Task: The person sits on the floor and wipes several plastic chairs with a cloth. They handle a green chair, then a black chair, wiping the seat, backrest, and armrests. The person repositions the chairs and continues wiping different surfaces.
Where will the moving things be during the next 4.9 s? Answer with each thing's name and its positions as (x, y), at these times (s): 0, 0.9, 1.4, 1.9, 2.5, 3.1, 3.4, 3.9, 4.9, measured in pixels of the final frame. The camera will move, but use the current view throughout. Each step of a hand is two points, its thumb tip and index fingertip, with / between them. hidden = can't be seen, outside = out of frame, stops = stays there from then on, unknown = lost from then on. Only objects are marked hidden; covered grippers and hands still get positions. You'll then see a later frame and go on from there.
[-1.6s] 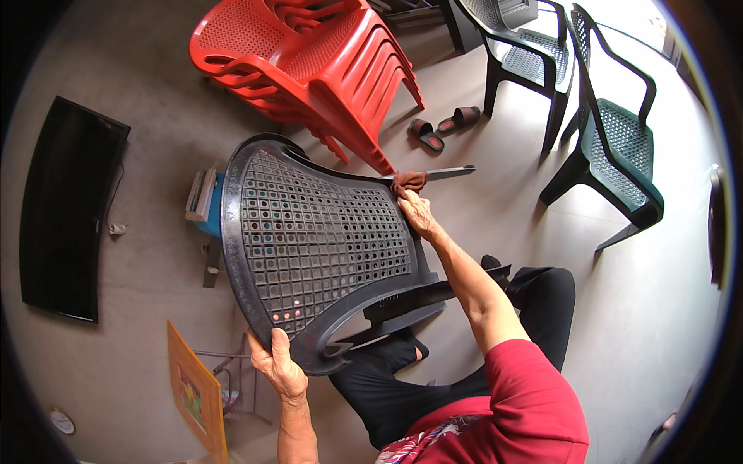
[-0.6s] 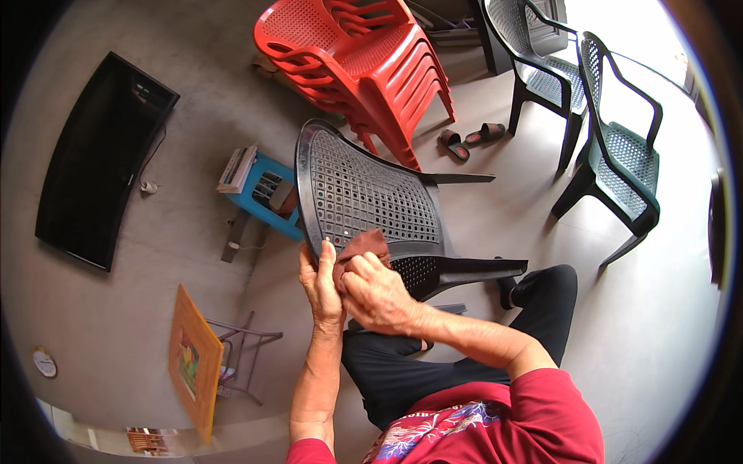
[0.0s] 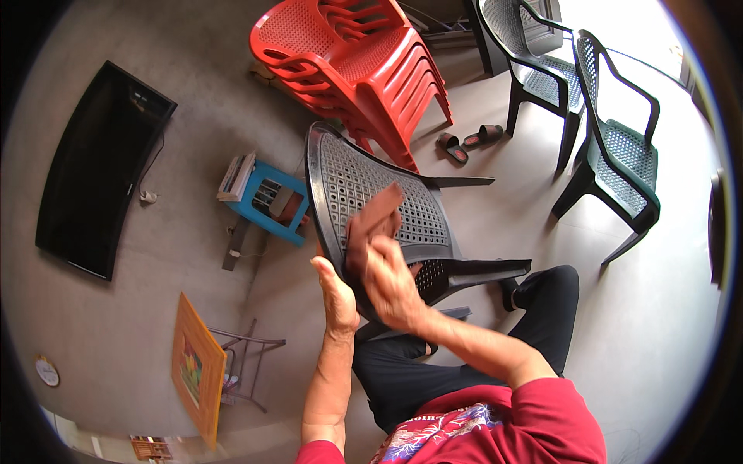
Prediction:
black plastic armchair: (401, 226) (411, 220) (422, 229) (436, 228) (412, 224) (402, 237) (406, 223) (392, 235) (390, 248)
brown cloth: (374, 220) (324, 150) (396, 265) (394, 277) (392, 291) (411, 330) (387, 276) (397, 305) (409, 337)
left hand: (311, 259)/(336, 231) (325, 254)/(321, 238) (346, 234)/(332, 219) (400, 241)/(384, 216) (372, 260)/(403, 272) (353, 265)/(388, 261) (337, 263)/(371, 243) (294, 242)/(334, 237) (270, 222)/(291, 248)
right hand: (365, 275)/(358, 252) (324, 184)/(317, 174) (364, 313)/(369, 289) (386, 317)/(390, 298) (383, 308)/(381, 293) (403, 339)/(402, 327) (370, 327)/(368, 309) (373, 317)/(381, 309) (411, 362)/(410, 355)

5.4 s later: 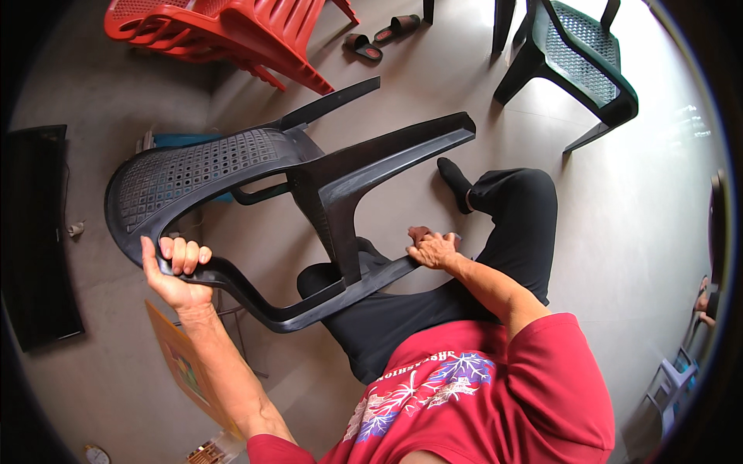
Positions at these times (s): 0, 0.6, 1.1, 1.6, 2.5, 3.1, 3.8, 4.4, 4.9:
black plastic armchair: (296, 186) (285, 182) (228, 210) (250, 210) (289, 185) (284, 178) (280, 186) (290, 184) (275, 177)
brown cloth: (420, 237) (386, 252) (385, 274) (399, 270) (451, 121) (382, 144) (428, 173) (427, 158) (383, 179)
left hand: (143, 238)/(166, 260) (145, 230)/(166, 253) (152, 233)/(173, 252) (169, 254)/(188, 274) (166, 253)/(183, 273) (167, 257)/(186, 276) (166, 265)/(185, 287) (162, 249)/(183, 273) (167, 252)/(185, 274)
right hand: (412, 252)/(418, 255) (386, 273)/(384, 275) (367, 307)/(358, 291) (368, 306)/(363, 294) (429, 137)/(436, 128) (356, 191)/(354, 174) (419, 156)/(415, 148) (359, 164)/(372, 165) (350, 213)/(341, 209)

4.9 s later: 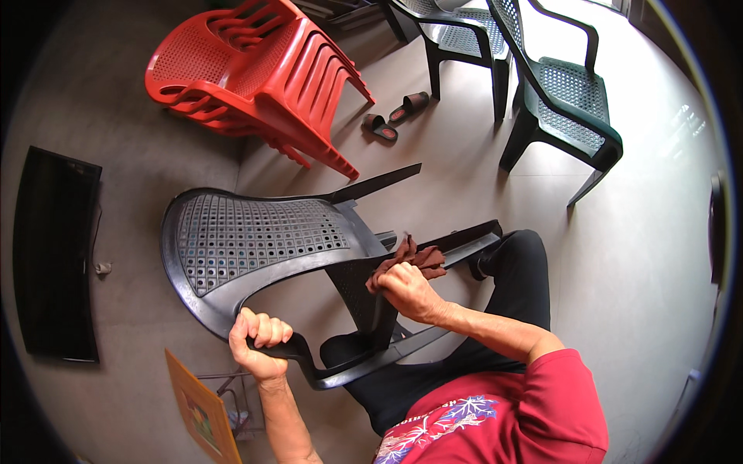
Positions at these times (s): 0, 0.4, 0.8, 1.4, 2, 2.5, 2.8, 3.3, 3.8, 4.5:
black plastic armchair: (331, 261) (312, 262) (323, 261) (342, 269) (331, 270) (299, 286) (324, 273) (328, 276) (334, 245) (348, 262)
brown cloth: (412, 259) (323, 202) (360, 216) (422, 241) (413, 247) (376, 344) (270, 329) (353, 335) (311, 301) (351, 352)
left hand: (237, 316)/(251, 335) (242, 335)/(251, 349) (245, 318)/(257, 337) (237, 320)/(250, 336) (241, 320)/(252, 336) (241, 321)/(254, 334) (264, 339)/(277, 290) (241, 338)/(275, 281) (275, 292)/(304, 265) (268, 263)/(270, 256)
right hand: (387, 287)/(380, 284) (319, 211)/(313, 209) (348, 232)/(345, 229) (411, 261)/(410, 254) (420, 229)/(412, 238) (365, 338)/(363, 330) (279, 362)/(274, 333) (345, 353)/(340, 340) (318, 320)/(310, 295) (332, 370)/(328, 354)

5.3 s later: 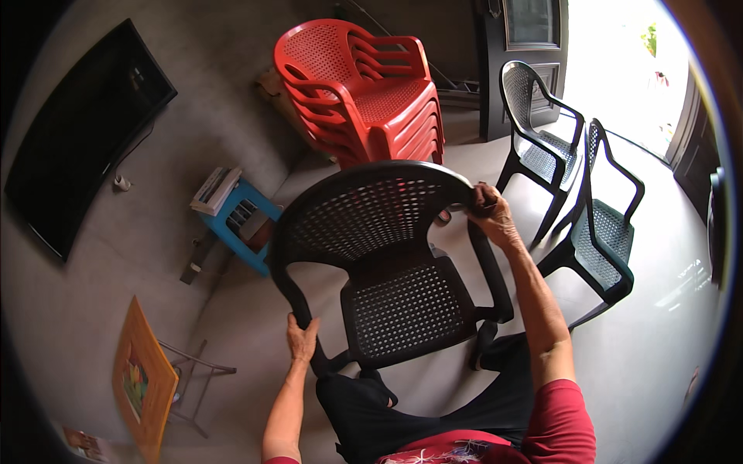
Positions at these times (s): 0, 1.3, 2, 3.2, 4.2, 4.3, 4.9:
black plastic armchair: (389, 267) (402, 279) (409, 270) (412, 275) (410, 278) stops
brown cloth: (479, 203) (396, 175) (373, 203) (456, 261) (412, 343) (403, 309) (417, 369)
left hand: (317, 319)/(305, 316) (370, 335)/(357, 337) (368, 339)/(356, 340) (363, 336)/(353, 335) (368, 328)/(357, 332) (369, 328)/(357, 333) (373, 322)/(362, 332)
right hand: (463, 213)/(474, 198) (381, 195)/(391, 167) (360, 233)/(364, 214) (456, 280)/(455, 269) (414, 355)/(407, 347) (404, 326)/(400, 317) (422, 376)/(417, 369)

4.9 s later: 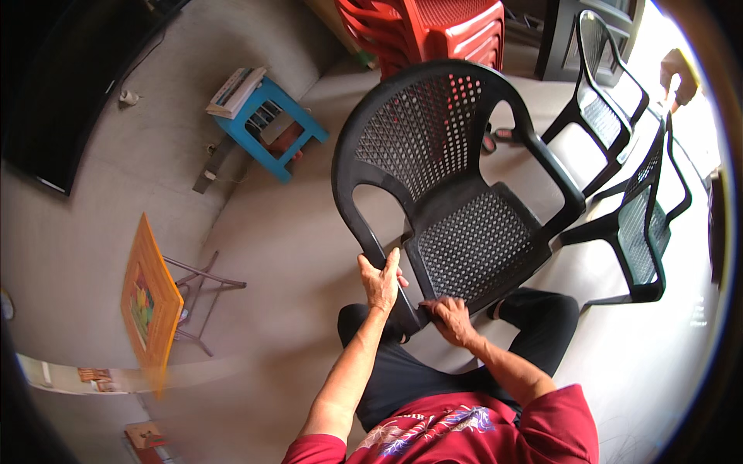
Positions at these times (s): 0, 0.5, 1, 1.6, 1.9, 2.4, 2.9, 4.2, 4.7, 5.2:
black plastic armchair: (447, 209) (443, 204) (450, 193) (435, 201) (447, 195) (439, 203) (453, 202) (448, 196) (429, 196) (331, 173)
brown cloth: (432, 309) (382, 274) (331, 199) (432, 56) (368, 111) (390, 285) (503, 274) (553, 174) (547, 153) (420, 112)
left hand: (395, 249)/(381, 258) (343, 282)/(383, 257) (409, 277)/(400, 283) (411, 275)/(403, 280) (405, 270)/(404, 277) (363, 273)/(390, 260) (398, 269)/(396, 277) (396, 276)/(398, 286) (388, 280)/(381, 282) (294, 256)/(292, 258)
right hand: (435, 317)/(432, 309) (386, 297)/(377, 281) (346, 216)/(327, 207) (414, 61)/(424, 50) (353, 137)/(356, 112) (399, 308)/(390, 296) (498, 285)/(498, 272) (551, 193)/(561, 166) (534, 171)/(544, 157) (417, 131)/(425, 112)

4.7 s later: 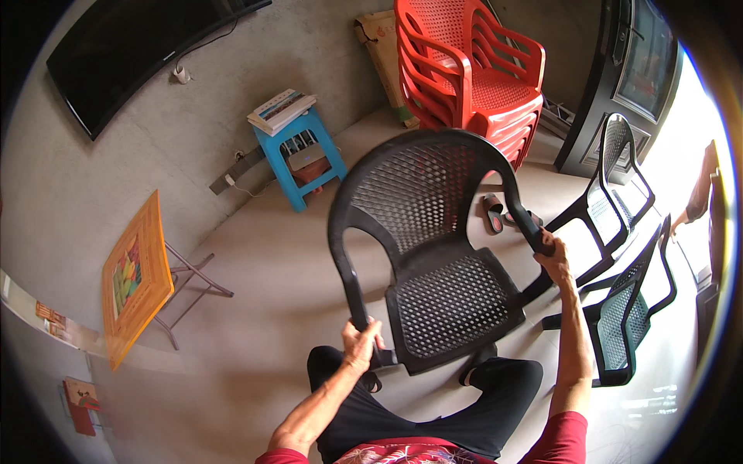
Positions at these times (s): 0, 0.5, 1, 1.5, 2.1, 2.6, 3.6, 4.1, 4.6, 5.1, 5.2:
black plastic armchair: (432, 258) (354, 211) (360, 207) (353, 218) stops
brown cloth: (546, 241) (444, 182) (426, 184) (535, 324) (647, 290) (649, 288) (674, 377) (679, 359) hidden hidden hidden
green plastic armchair: (621, 313) (621, 313) (621, 313) (621, 313) (624, 307) (617, 304) (627, 368) (618, 369) (626, 351) (602, 356) (604, 348)
left hand: (376, 320)/(369, 320) (298, 275)/(295, 276) (280, 281)/(275, 282) (371, 282)/(362, 280) (566, 259)/(555, 260) (643, 233)/(634, 229) (688, 302)/(692, 301) (665, 295)/(661, 288) (660, 321)/(662, 300) (576, 406)/(554, 416) (570, 405)/(557, 416)
right hand: (530, 255)/(542, 245) (437, 198)/(448, 184) (424, 196)/(433, 192) (536, 328)/(533, 331) (646, 301)/(650, 301) (647, 300)/(654, 294) (675, 371)/(676, 369) (677, 359)/(679, 353) unknown

